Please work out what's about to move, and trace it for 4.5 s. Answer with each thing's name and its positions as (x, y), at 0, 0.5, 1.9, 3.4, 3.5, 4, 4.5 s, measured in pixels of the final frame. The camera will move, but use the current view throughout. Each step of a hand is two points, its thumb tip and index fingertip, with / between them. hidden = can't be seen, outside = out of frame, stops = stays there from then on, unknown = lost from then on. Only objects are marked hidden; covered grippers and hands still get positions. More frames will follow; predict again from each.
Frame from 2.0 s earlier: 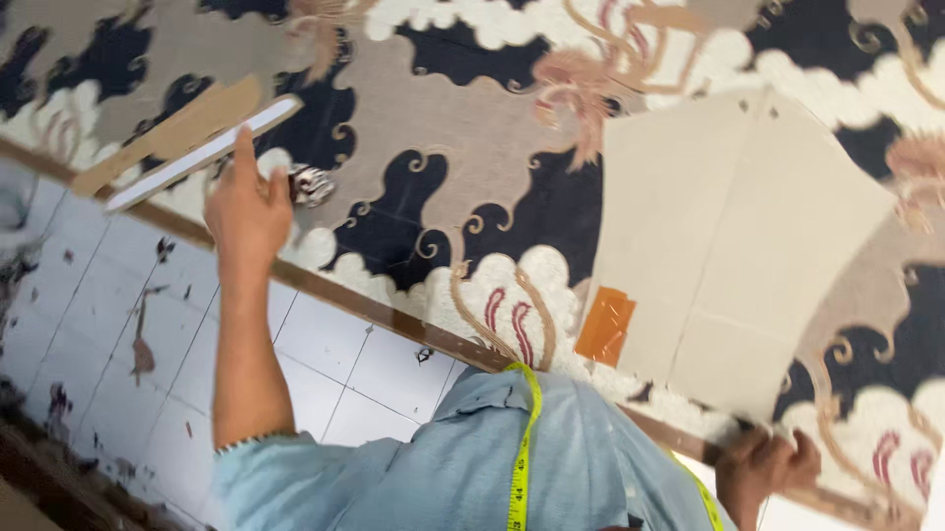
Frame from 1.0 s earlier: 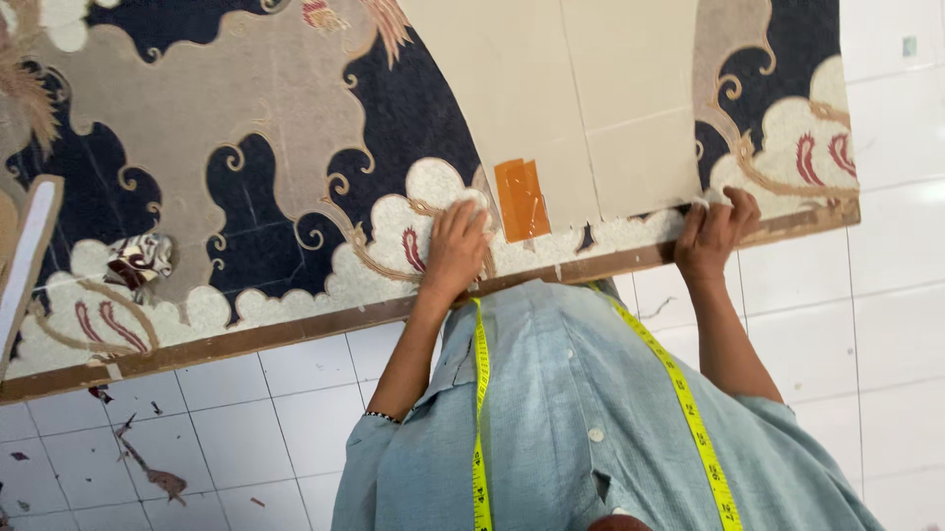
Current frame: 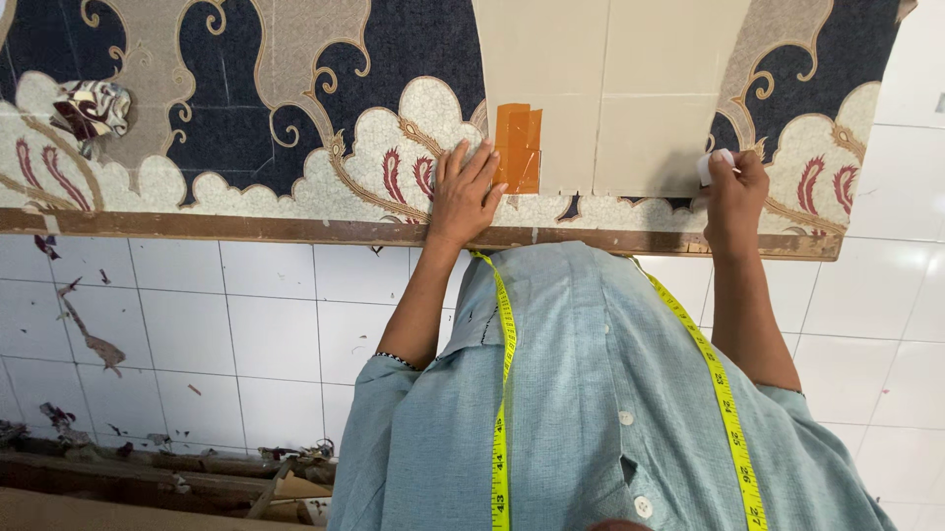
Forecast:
white tailor's chalk: (713, 164) (697, 150) (694, 162) (596, 175) (573, 181) (593, 151) (606, 155)
left hand: (504, 184)/(496, 152) (504, 186)/(497, 154) (505, 182)/(497, 151) (471, 160)/(478, 129) (478, 161)/(487, 132) (505, 178)/(508, 154) (503, 178)/(507, 157)
right hand: (715, 143)/(716, 152) (689, 133)/(699, 139) (683, 141)/(697, 148) (604, 181)/(603, 169) (584, 185)/(578, 173) (598, 158)/(600, 145) (609, 161)/(611, 147)

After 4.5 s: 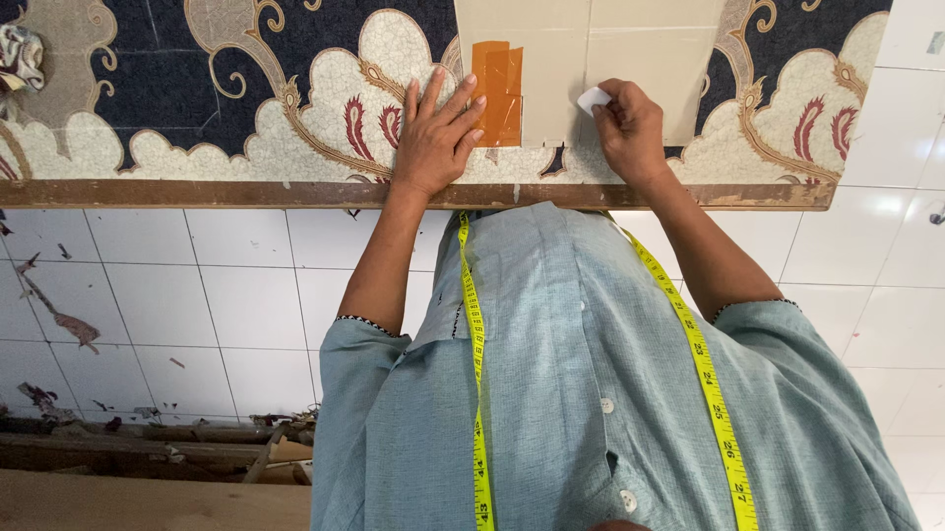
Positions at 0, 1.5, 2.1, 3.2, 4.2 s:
white tailor's chalk: (592, 100) (539, 123) (518, 140) (615, 145) (556, 138)
left hand: (481, 130)/(484, 106) (478, 132)/(483, 100) (481, 131)/(488, 98) (516, 137)/(531, 123) (532, 128)/(546, 114)
right hand: (596, 108)/(598, 91) (546, 131)/(536, 110) (535, 148)/(521, 135) (634, 149)/(616, 139) (559, 145)/(566, 132)

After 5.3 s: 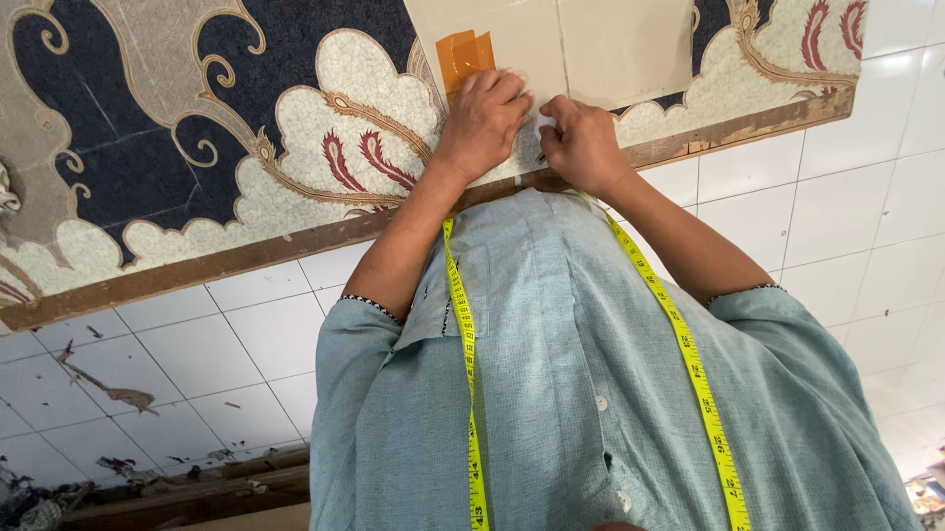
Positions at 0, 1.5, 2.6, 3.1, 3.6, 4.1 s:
white tailor's chalk: (545, 121) (565, 123) (507, 95) (512, 92) (527, 123) (495, 58)
left hand: (524, 119)/(531, 97) (507, 114)/(542, 92) (485, 115)/(490, 80) (485, 116)/(491, 78) (487, 118)/(490, 82) (486, 113)/(491, 86)
right hand: (549, 130)/(548, 114) (566, 131)/(566, 118) (513, 104)/(509, 92) (516, 99)/(514, 82) (527, 130)/(526, 116) (497, 61)/(506, 51)

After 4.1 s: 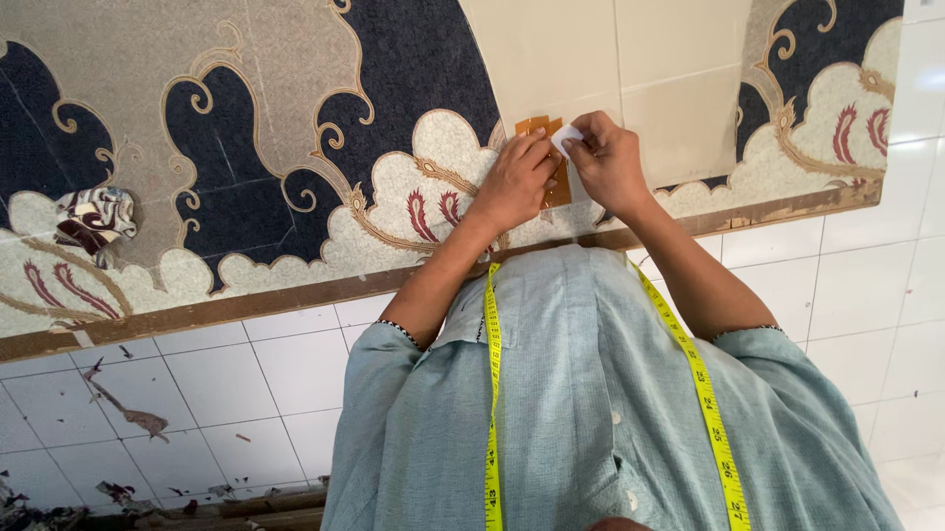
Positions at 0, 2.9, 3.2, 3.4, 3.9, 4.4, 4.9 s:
white tailor's chalk: (565, 139) (516, 147) (531, 214) (576, 207) (707, 183) hidden hidden
right hand: (568, 141)/(576, 134) (521, 153)/(519, 138) (533, 216)/(533, 203) (582, 214)/(586, 191) (714, 188)/(715, 178) (668, 197)/(656, 187) (688, 189)/(673, 180)

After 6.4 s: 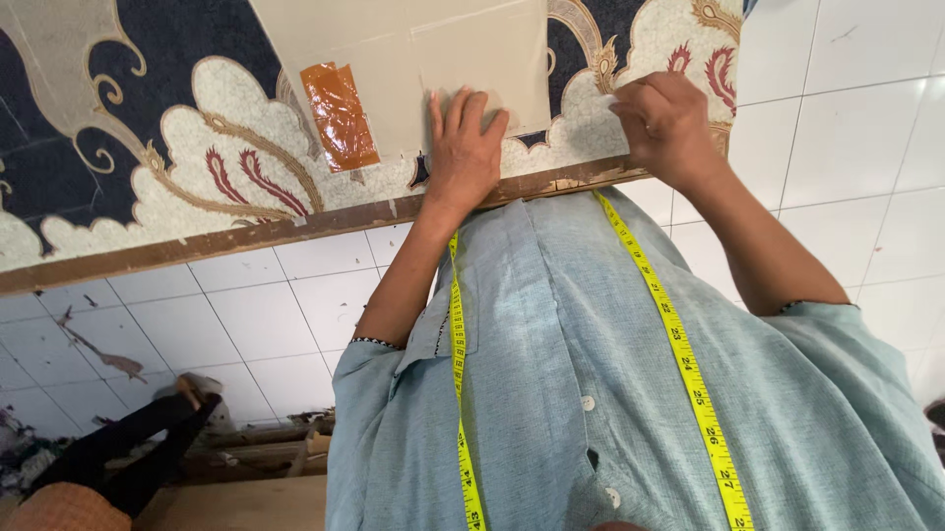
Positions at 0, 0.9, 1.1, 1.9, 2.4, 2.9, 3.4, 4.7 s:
white tailor's chalk: hidden (554, 52) (550, 88) (557, 21) outside (587, 47) outside outside
left hand: (496, 137)/(505, 112) (518, 125)/(545, 113) (520, 126)/(543, 114) (531, 33)/outside (525, 41)/outside (528, 34)/outside outside outside
right hand: (617, 109)/(620, 103) (557, 64)/(559, 48) (555, 103)/(555, 93) (559, 29)/(565, 1) outside (587, 62)/(596, 34) outside outside

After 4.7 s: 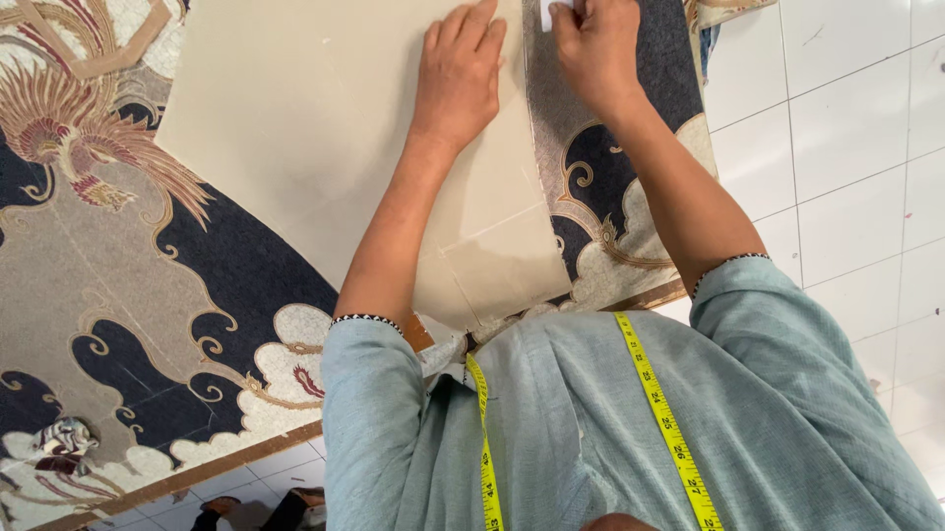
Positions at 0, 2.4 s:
white tailor's chalk: (551, 12) outside
left hand: (500, 64)/(502, 26) (493, 68)/outside
right hand: outside/(567, 10) outside

